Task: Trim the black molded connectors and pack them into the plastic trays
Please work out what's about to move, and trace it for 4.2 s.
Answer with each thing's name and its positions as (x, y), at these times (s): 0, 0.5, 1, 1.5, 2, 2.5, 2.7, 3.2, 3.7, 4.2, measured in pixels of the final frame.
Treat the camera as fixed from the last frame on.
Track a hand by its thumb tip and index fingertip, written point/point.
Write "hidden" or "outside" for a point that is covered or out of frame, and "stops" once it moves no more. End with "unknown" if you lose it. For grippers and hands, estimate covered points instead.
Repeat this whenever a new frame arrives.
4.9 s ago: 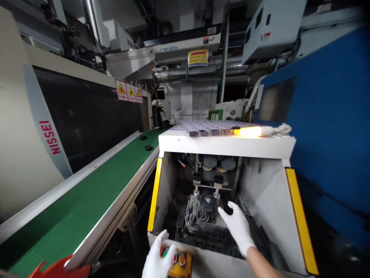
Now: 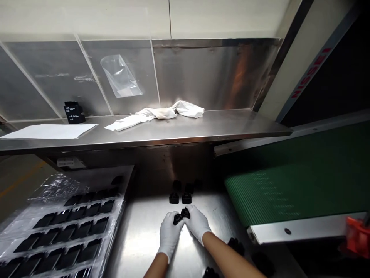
black molded connector: (177, 219) (193, 227) outside hidden hidden hidden hidden hidden hidden hidden
black molded connector: (186, 213) (213, 231) outside hidden hidden hidden hidden hidden hidden hidden
left hand: (183, 219)/(181, 216) (205, 226)/(205, 224) outside unknown
right hand: (187, 219)/(184, 212) (212, 229)/(209, 225) unknown

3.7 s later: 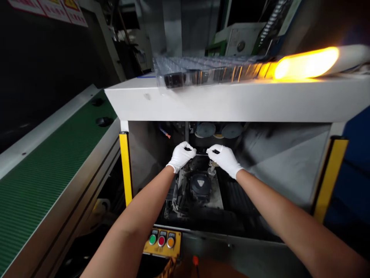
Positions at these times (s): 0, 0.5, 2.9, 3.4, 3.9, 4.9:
left hand: (196, 148)/(192, 149) (163, 218)/(165, 213) unknown
right hand: (208, 149)/(207, 152) (209, 152)/(209, 153) outside outside unknown

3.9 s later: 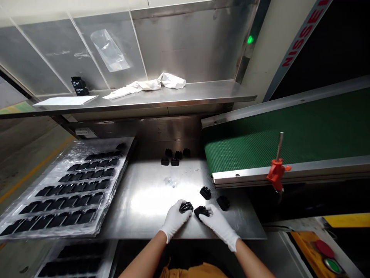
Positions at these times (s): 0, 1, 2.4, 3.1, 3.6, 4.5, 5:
black molded connector: (186, 207) (166, 230) (167, 239) (166, 239) (162, 241) (159, 230) (160, 228)
black molded connector: (202, 219) (185, 222) (178, 231) (177, 237) (184, 242) (180, 233) (182, 232)
left hand: (190, 212)/(190, 207) (171, 216)/(182, 223) (171, 227)/(178, 223) (164, 224)/(180, 226) (161, 249)/(177, 227) (168, 235)/(171, 233) (167, 229)/(170, 235)

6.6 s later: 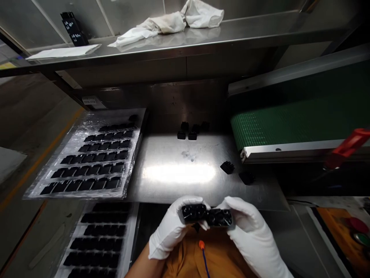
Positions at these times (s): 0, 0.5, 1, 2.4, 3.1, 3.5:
black molded connector: (194, 212) (198, 201) (191, 201) (196, 193) (193, 202) (191, 221)
black molded connector: (219, 218) (218, 209) hidden hidden (211, 175) (211, 175)
red air blow gun: (349, 148) (349, 148) (349, 148) (341, 142) (293, 228) (239, 246)
left hand: (204, 219)/(200, 203) (203, 215)/(199, 185) (193, 194)/(195, 185) (198, 184)/(197, 183) (197, 191)/(197, 193) (193, 210)/(193, 212)
right hand: (223, 221)/(227, 202) (221, 211)/(222, 206) unknown

